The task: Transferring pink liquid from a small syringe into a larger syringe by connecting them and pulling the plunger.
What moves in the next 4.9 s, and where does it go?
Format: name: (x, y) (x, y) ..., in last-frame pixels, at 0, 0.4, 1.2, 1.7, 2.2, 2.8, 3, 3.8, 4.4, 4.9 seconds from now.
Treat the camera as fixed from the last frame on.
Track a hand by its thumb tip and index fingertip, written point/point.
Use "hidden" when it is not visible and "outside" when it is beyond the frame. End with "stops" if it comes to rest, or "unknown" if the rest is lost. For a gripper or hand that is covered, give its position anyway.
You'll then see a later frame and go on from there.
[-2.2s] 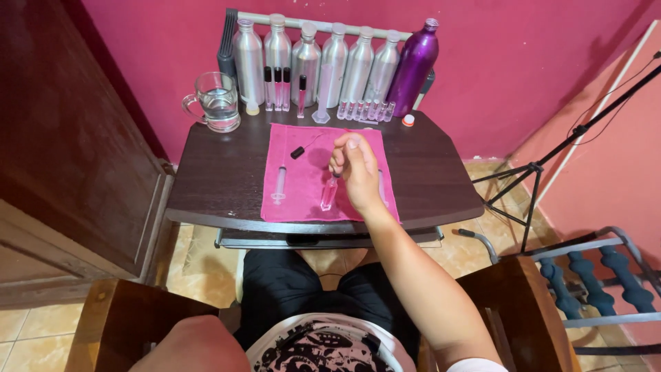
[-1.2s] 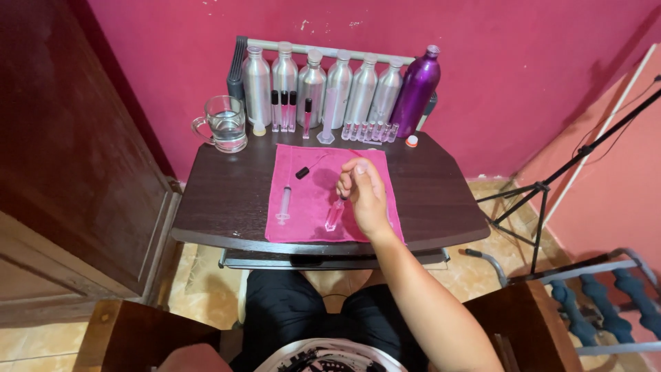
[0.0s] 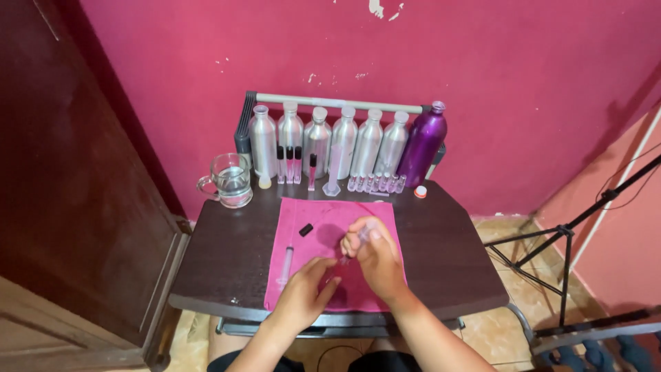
small clear glass vial with pink liquid: (337, 269) (347, 233) (361, 230) (383, 241) (366, 235) (364, 234) (366, 234) (373, 240) (369, 225) (363, 188)
large clear plastic syringe with needle: (362, 237) (382, 183) (386, 158) (395, 170) (374, 177) (385, 189) (385, 189) (397, 188) (386, 164) (400, 122)
left hand: (338, 277)/(339, 262) (350, 231)/(354, 221) (361, 214)/(361, 205) (367, 223)/(368, 210) (359, 221)/(358, 211) (357, 219)/(360, 206) (357, 220)/(361, 207) (363, 222)/(365, 210) (360, 211)/(362, 198) (354, 170)/(361, 158)
right hand: (372, 229)/(354, 233) (395, 174)/(374, 177) (401, 153)/(379, 156) (410, 166)/(390, 165) (390, 170)/(369, 171) (404, 186)/(382, 183) (404, 186)/(383, 182) (418, 186)/(400, 172) (407, 154)/(389, 145) (426, 114)/(402, 101)

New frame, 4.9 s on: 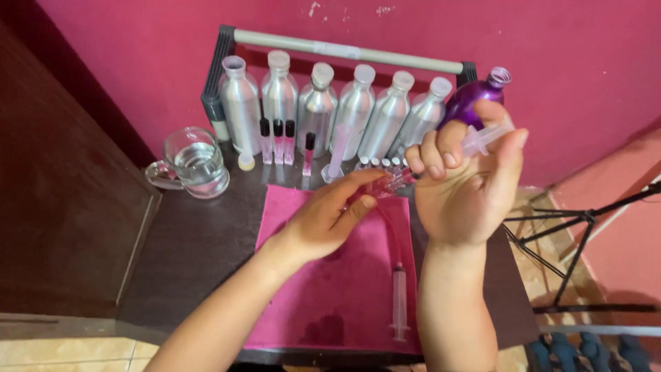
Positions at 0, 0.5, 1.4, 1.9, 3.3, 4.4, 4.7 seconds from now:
small clear glass vial with pink liquid: (376, 189) (346, 180) (339, 238) (309, 322) outside outside outside
large clear plastic syringe with needle: (465, 146) (413, 138) (416, 204) (386, 317) outside outside outside
left hand: (372, 201)/(382, 175) (339, 197)/(341, 171) (328, 253)/(340, 224) (300, 344)/(313, 313) outside outside outside
right hand: (518, 136)/(479, 110) (453, 123)/(421, 137) (461, 196)/(425, 192) (439, 308)/(397, 305) outside/(419, 343) outside outside

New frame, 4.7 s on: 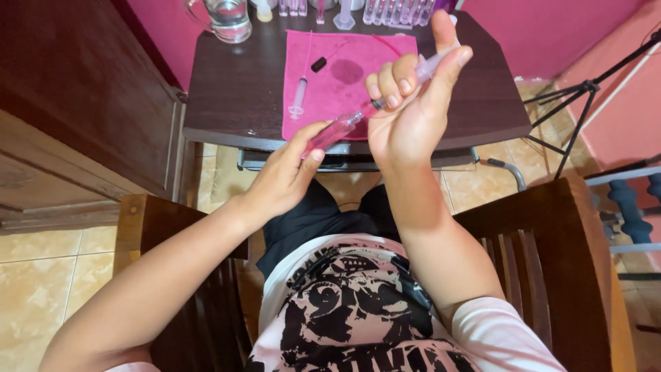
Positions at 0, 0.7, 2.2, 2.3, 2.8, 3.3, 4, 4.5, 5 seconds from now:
large clear plastic syringe with needle: (411, 80) (412, 58) (398, 31) (395, 34) (412, 34) (419, 34) (422, 37) stops
left hand: (319, 152)/(326, 122) (327, 168)/(334, 130) (317, 163)/(323, 131) (319, 163)/(326, 130) (322, 165)/(329, 132) (327, 172)/(334, 140) stops
right hand: (466, 58)/(437, 15) (474, 27)/outside outside outside outside (482, 0)/outside (489, 2)/outside (493, 2)/outside (498, 1)/outside

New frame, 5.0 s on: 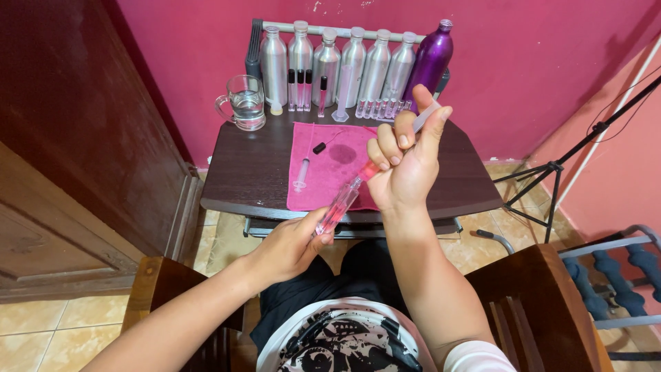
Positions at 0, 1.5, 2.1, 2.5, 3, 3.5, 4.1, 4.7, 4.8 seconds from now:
left hand: (330, 238)/(337, 211) (330, 239)/(337, 211) (329, 238)/(337, 211) (329, 239)/(337, 212) (328, 238)/(336, 211) (331, 239)/(339, 212) (336, 243)/(341, 216) (340, 248)/(343, 221) (339, 248)/(343, 220)
right hand: (448, 114)/(417, 87) (452, 117)/(423, 89) (455, 117)/(424, 89) (455, 118)/(424, 90) (442, 119)/(434, 85) (411, 129)/(430, 98) (406, 140)/(427, 97) (409, 144)/(431, 105) (409, 144)/(432, 104)

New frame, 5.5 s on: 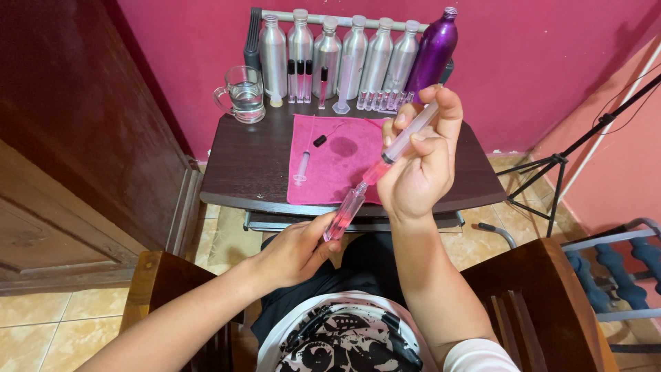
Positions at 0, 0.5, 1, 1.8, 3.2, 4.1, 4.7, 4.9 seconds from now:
small clear glass vial with pink liquid: (345, 213) (345, 213) (343, 210) (327, 198) (329, 201) stops
large clear plastic syringe with needle: (402, 139) (402, 138) (404, 135) (405, 136) (465, 132) (478, 132) (483, 131) (484, 131)
left hand: (338, 245)/(341, 216) (338, 246)/(342, 217) (331, 237)/(341, 215) (312, 217)/(320, 204) stops
right hand: (412, 140)/(441, 92) (407, 138)/(439, 82) (413, 131)/(445, 74) (394, 140)/(448, 103) (477, 121)/(545, 101) (495, 124)/(562, 105) (502, 125)/(568, 106) (504, 124)/(570, 105)

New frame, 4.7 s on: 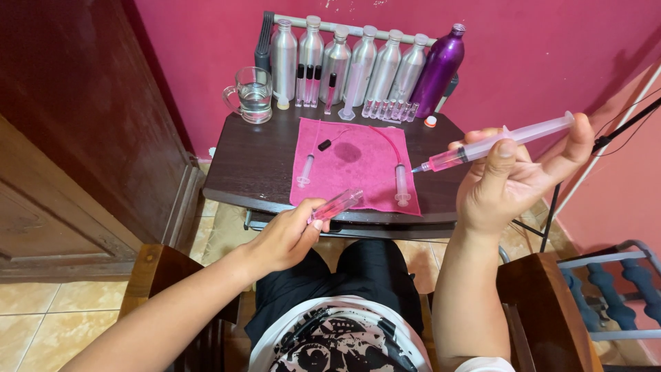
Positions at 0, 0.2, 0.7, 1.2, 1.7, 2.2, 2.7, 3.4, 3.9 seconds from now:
large clear plastic syringe with needle: (494, 144) (494, 144) (495, 143) (491, 144) (483, 145) (473, 147) (467, 148) (462, 150) (453, 152)
right hand: (512, 139)/(577, 124) (514, 138)/(580, 123) (517, 136)/(578, 122) (512, 137)/(571, 121) (504, 139)/(557, 121) (492, 141)/(539, 123) (486, 143)/(531, 126) (482, 144)/(523, 127) (472, 145)/(510, 128)

